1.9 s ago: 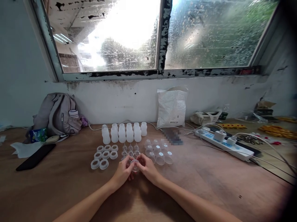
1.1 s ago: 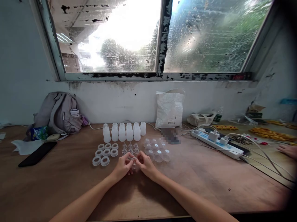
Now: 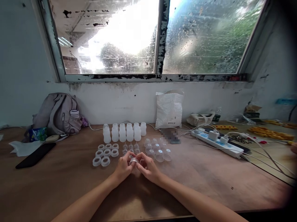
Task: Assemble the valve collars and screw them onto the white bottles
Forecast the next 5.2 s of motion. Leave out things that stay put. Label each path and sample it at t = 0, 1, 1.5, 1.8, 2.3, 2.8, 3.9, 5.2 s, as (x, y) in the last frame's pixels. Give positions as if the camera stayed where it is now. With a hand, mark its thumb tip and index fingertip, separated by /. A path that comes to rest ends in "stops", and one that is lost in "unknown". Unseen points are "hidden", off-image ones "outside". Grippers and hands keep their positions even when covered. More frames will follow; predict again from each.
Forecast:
white screw collar with clear teat: (134, 162) (134, 163) (133, 161) (135, 162) (140, 162) (136, 160) (137, 156) (142, 141)
white plastic bottle: (115, 134) (115, 134) (115, 134) (115, 134) (115, 134) (115, 134) (115, 134) (138, 158)
left hand: (135, 161)/(136, 158) (135, 162)/(135, 155) (135, 159)/(136, 154) (137, 159)/(135, 155) (137, 157)/(140, 156) (141, 163)/(139, 157) (138, 163)/(138, 149) (136, 152)/(139, 154)
right hand: (137, 163)/(136, 160) (139, 155)/(139, 157) (139, 154)/(139, 157) (139, 154)/(139, 159) (141, 153)/(143, 157) (139, 154)/(140, 157) (138, 154)/(140, 156) (145, 143)/(144, 140)

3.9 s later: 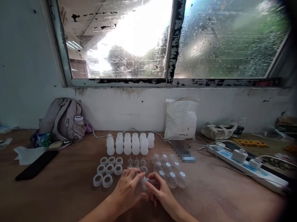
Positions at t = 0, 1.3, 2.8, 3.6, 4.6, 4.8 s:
white screw collar with clear teat: (145, 183) (152, 169) (152, 176) (148, 174) (143, 181) (138, 171)
white plastic bottle: (119, 144) (146, 186) (144, 189) (143, 182) (140, 197) (136, 182)
left hand: (145, 194)/(147, 174) (144, 183)/(148, 185) (150, 205)/(152, 197) (153, 196)/(149, 180) (140, 210)/(150, 208) (141, 196)/(144, 189)
right hand: (146, 182)/(149, 182) (156, 174)/(154, 166) (157, 178)/(148, 169) (159, 182)/(148, 168) (135, 176)/(132, 173) (131, 165)/(130, 161)

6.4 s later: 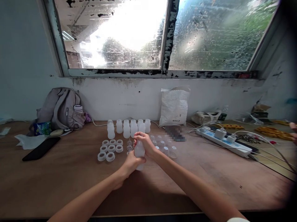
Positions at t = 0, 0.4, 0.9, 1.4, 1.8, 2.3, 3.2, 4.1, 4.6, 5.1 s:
white screw collar with clear teat: (140, 141) (140, 140) (142, 142) (142, 143) (144, 141) (143, 143) (150, 154) (153, 162) (154, 164) (139, 129)
white plastic bottle: (140, 154) (136, 147) (138, 149) (139, 149) (140, 148) (140, 149) (145, 159) (142, 162) (143, 164) (130, 135)
clear dome cap: (157, 152) (157, 152) (155, 142) (145, 135) (145, 136) (144, 141) (152, 152) (160, 162) (161, 163) (143, 127)
left hand: (144, 160)/(142, 157) (140, 152)/(136, 147) (144, 156)/(140, 150) (144, 156)/(141, 151) (144, 156)/(141, 151) (144, 157)/(141, 150) (149, 170)/(146, 165) (146, 169)/(142, 157) (146, 172)/(144, 160) (131, 141)/(127, 132)
right hand: (135, 137)/(135, 136) (141, 128)/(141, 132) (154, 142)/(152, 139) (148, 132)/(147, 131) (141, 133)/(148, 136) (140, 135)/(143, 139) (140, 141)/(147, 151) (155, 145)/(153, 154) (157, 145)/(154, 156) (142, 124)/(142, 122)

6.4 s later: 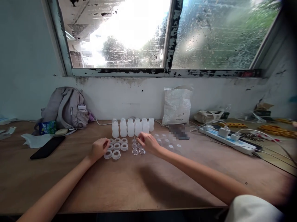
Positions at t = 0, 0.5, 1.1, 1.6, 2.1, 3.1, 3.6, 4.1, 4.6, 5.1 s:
white screw collar: (116, 155) (124, 152) (142, 147) (144, 150) (143, 147) (145, 151) stops
clear silicone teat: (142, 151) (142, 151) (147, 145) (147, 149) (147, 147) (145, 153) (145, 156) stops
left hand: (110, 143)/(109, 144) (126, 157)/(125, 156) (147, 152)/(145, 142) (149, 155)/(145, 144) (147, 152)/(144, 143) (143, 155)/(145, 148) (143, 156)/(145, 151) stops
right hand: (137, 139)/(138, 139) (144, 152)/(144, 150) (149, 148)/(149, 144) (152, 157)/(148, 147) (155, 151)/(151, 143) (149, 154)/(146, 150) (148, 156)/(147, 151) (147, 154)/(147, 154) (147, 154)/(147, 155) (149, 156)/(146, 153)

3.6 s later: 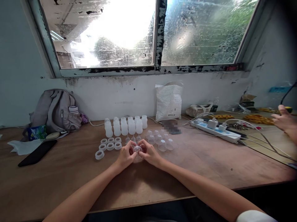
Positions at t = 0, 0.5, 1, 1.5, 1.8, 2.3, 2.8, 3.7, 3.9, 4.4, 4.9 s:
white screw collar: (137, 150) (137, 150) (137, 150) (137, 150) (136, 150) (134, 149) (133, 150) (137, 151) (136, 148) (123, 138) (119, 136)
clear silicone teat: (137, 152) (137, 153) (137, 153) (137, 152) (137, 153) (135, 152) (135, 152) (138, 151) (137, 148) (123, 137) (119, 135)
left hand: (136, 152)/(137, 147) (136, 150)/(137, 149) (136, 151)/(137, 150) (136, 152)/(137, 148) (136, 151)/(136, 149) (133, 149)/(133, 147) (135, 147)/(131, 143) (141, 156)/(139, 143) (139, 151)/(139, 145) (124, 136)/(121, 133) (119, 135)/(118, 133)
right hand: (140, 152)/(139, 148) (139, 150)/(140, 150) (139, 150)/(139, 151) (141, 152)/(138, 149) (140, 152)/(138, 149) (138, 155)/(135, 148) (139, 145)/(139, 148) (139, 145)/(140, 146) (139, 147)/(139, 146) (127, 122)/(126, 119) (125, 124)/(125, 123)

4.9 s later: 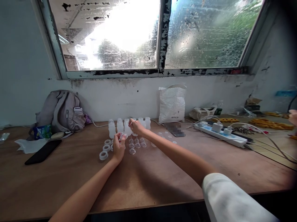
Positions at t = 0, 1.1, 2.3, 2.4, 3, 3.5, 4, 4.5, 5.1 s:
white plastic bottle: (128, 127) (135, 154) (139, 151) (138, 152) (136, 154) (134, 154) (136, 154) (138, 157) (141, 159)
white screw collar: (123, 137) (134, 143) (143, 139) (144, 140) (143, 141) (145, 142) (145, 143) (147, 145) (149, 148)
clear silicone teat: (124, 136) (134, 140) (145, 136) (145, 136) (145, 138) (147, 140) (147, 140) (149, 142) (152, 145)
left hand: (124, 136)/(122, 134) (134, 143)/(133, 138) (142, 150)/(143, 147) (141, 150)/(143, 148) (134, 145)/(144, 150) (133, 144)/(145, 155) (134, 144)/(146, 154) (137, 147)/(147, 156) (141, 149)/(149, 158)
right hand: (129, 125)/(129, 125) (143, 147)/(143, 145) (147, 137)/(143, 138) (148, 137)/(143, 137) (149, 139)/(142, 136) (150, 143)/(142, 137) (150, 142)/(145, 138) (148, 140)/(148, 144) (148, 140)/(155, 146)

